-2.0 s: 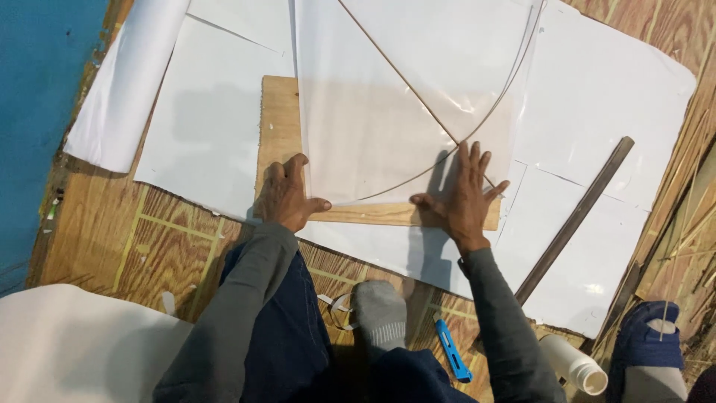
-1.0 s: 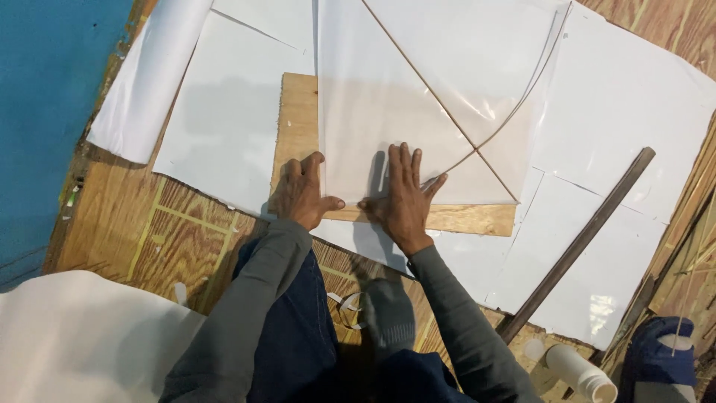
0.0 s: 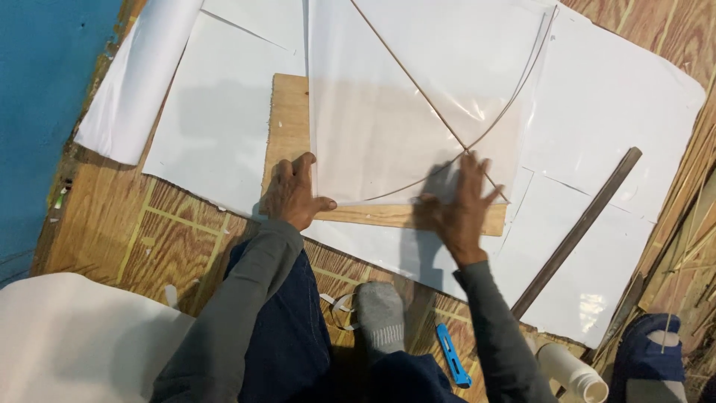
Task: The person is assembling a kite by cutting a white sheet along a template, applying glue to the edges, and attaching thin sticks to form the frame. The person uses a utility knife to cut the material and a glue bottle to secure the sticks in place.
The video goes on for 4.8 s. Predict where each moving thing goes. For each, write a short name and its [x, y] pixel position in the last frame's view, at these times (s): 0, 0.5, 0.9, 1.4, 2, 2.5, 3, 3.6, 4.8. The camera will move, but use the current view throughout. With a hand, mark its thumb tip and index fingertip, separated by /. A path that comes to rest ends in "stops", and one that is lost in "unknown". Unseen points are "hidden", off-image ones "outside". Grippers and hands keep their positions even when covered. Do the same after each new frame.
left hand: [334, 202]/[313, 159] [326, 202]/[312, 159] [323, 204]/[313, 162] [324, 204]/[314, 163] [389, 229]/[391, 192] [430, 256]/[435, 206] [466, 245]/[482, 202] [468, 245]/[489, 207] [421, 242]/[415, 197]
right hand: [424, 200]/[462, 155] [352, 203]/[378, 149] [374, 201]/[410, 151] [484, 197]/[534, 173] [456, 216]/[512, 203] [478, 212]/[532, 199] [487, 211]/[528, 200] [493, 207]/[533, 198] [492, 207]/[537, 197]

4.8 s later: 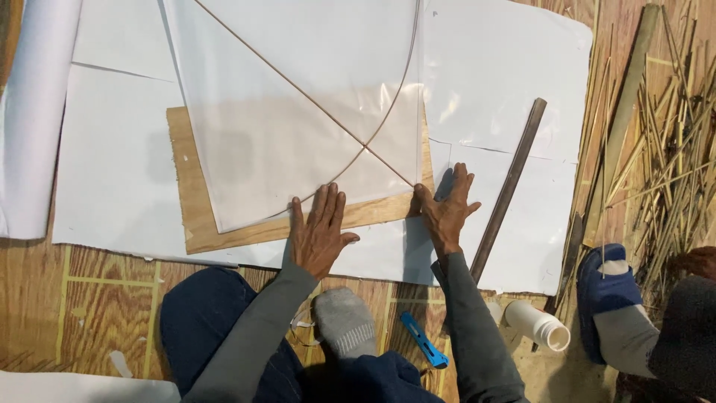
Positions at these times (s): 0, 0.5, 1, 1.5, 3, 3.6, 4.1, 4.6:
blue utility knife: [423, 340] [423, 340] [423, 340] [423, 340] [423, 340] [423, 340] [422, 336] [398, 260]
left hand: [360, 238]/[343, 196] [359, 204]/[356, 196] [349, 210]/[357, 205] [335, 218]/[345, 215] [347, 217]/[353, 209] [353, 216]/[353, 206] [338, 202]/[348, 195] [355, 223]/[356, 215]
right hand: [419, 186]/[459, 166] [422, 197]/[433, 173] [420, 193]/[428, 170] [412, 204]/[417, 180] [378, 242]/[386, 207] [388, 242]/[410, 207] [416, 351]/[425, 326] [403, 267]/[402, 249]

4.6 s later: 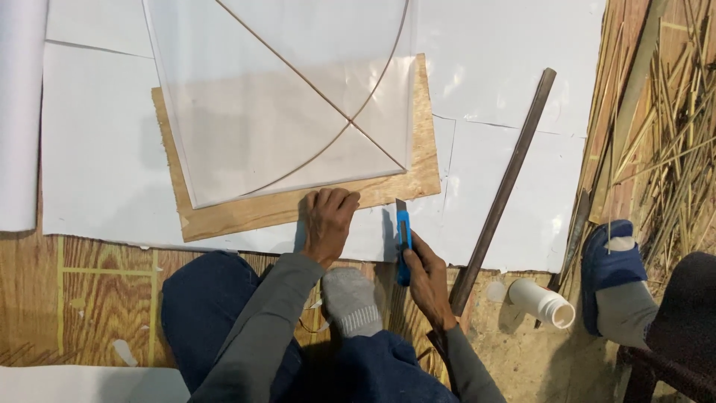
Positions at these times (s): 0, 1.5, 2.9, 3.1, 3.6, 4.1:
translucent white kite with stick frame: [294, 71] [294, 71] [294, 71] [299, 70] [299, 92] [302, 95]
blue utility knife: [403, 243] [405, 234] [424, 319] stops
left hand: [357, 206]/[358, 198] [373, 202]/[373, 194] [338, 188]/[339, 185] [332, 191]/[340, 188] [346, 205]/[355, 204] [354, 212]/[374, 193]
right hand: [408, 250]/[406, 231] [411, 241]/[413, 226] [415, 191]/[433, 162] [407, 183]/[410, 150] [422, 183]/[418, 162] [525, 273]/[549, 262]

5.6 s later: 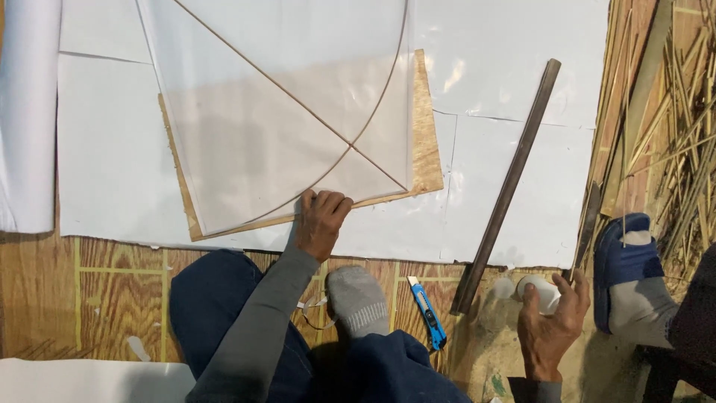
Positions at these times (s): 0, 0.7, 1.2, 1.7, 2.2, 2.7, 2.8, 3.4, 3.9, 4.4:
left hand: [339, 205]/[348, 206] [304, 190]/[318, 182] [310, 190]/[323, 181] [315, 187]/[324, 180] [318, 188]/[325, 178] [316, 188]/[324, 178] [316, 188]/[325, 178] [324, 188]/[326, 175] [363, 215]/[364, 191] [365, 219]/[368, 201]
right hand: [532, 288]/[554, 276] [504, 279]/[525, 263] [500, 281]/[519, 264] [498, 283]/[517, 265] [495, 284]/[515, 264] [492, 282]/[510, 264] [492, 283]/[509, 263] [492, 281]/[512, 263] [558, 308]/[584, 312] [550, 303]/[614, 294]

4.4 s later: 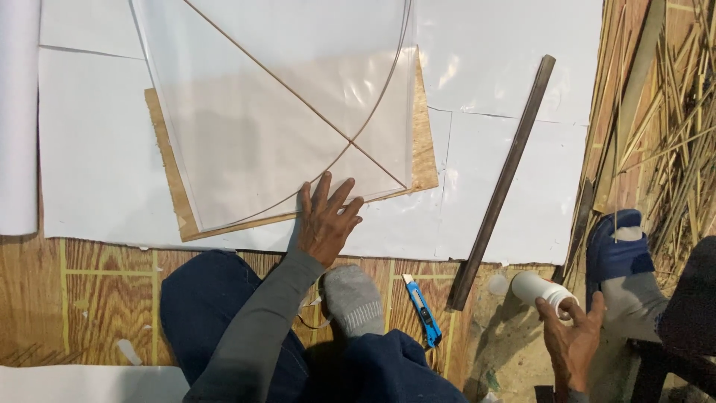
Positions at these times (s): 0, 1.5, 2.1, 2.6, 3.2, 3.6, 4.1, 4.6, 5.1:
right hand: [542, 300]/[605, 291] [417, 212]/[416, 195] [418, 204]/[407, 198] [418, 206]/[407, 198] [411, 209]/[401, 191] [402, 220]/[398, 192] [400, 220]/[402, 194] [410, 212]/[410, 192] [358, 229]/[360, 204]

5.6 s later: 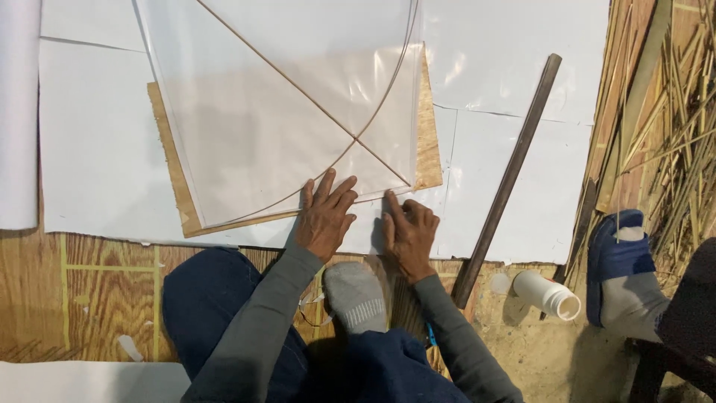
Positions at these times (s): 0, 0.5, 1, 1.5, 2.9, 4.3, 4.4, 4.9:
left hand: [353, 215]/[354, 198] [355, 211]/[354, 192] [325, 207]/[349, 178] [321, 215]/[350, 180] [320, 213]/[349, 183] [275, 205]/[288, 197] [281, 208]/[291, 190] [279, 200]/[267, 204]
right hand: [388, 216]/[388, 192] [396, 212]/[402, 188] [347, 228]/[346, 203] [333, 233]/[332, 209] [326, 234]/[324, 208] [539, 298]/[593, 290] [537, 295]/[590, 291] [561, 300]/[576, 301]

